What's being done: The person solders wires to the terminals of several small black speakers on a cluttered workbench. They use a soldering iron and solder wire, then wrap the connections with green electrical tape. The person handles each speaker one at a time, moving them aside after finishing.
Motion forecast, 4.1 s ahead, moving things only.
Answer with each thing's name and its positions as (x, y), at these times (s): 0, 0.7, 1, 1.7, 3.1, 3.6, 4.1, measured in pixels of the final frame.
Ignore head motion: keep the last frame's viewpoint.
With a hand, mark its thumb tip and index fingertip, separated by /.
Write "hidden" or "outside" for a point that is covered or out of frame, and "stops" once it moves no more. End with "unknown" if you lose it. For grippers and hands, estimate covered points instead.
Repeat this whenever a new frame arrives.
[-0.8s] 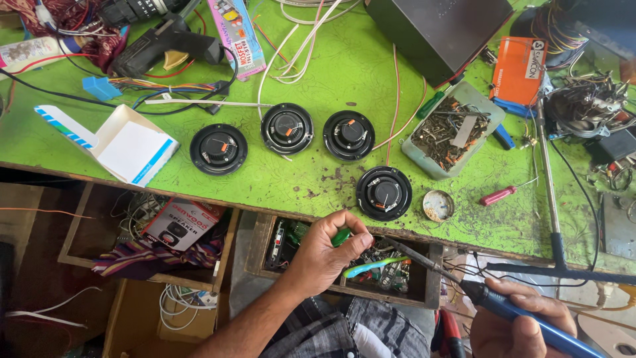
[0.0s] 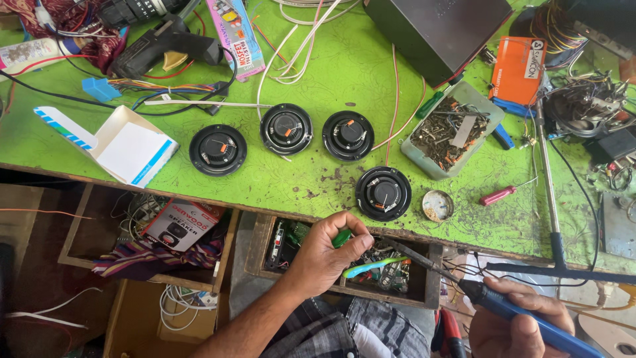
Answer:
blue-handled soldering iron: (492, 301) (507, 294) (509, 292) (500, 284) (491, 283) (479, 276) (560, 301)
small green solder wire spool: (342, 238) (311, 184) hidden hidden (304, 173) stops
left hand: (370, 241)/(366, 242) (328, 179)/(320, 176) (338, 188)/(329, 162) (328, 155)/(323, 151) (377, 213)/(381, 203) (374, 216)/(378, 207) (379, 210)/(378, 203)
right hand: (530, 319)/(513, 312) (548, 313)/(532, 310) (551, 310)/(534, 303) (528, 299)/(516, 288) (512, 294)/(502, 281) (498, 286)/(491, 274) (576, 335)/(586, 312)

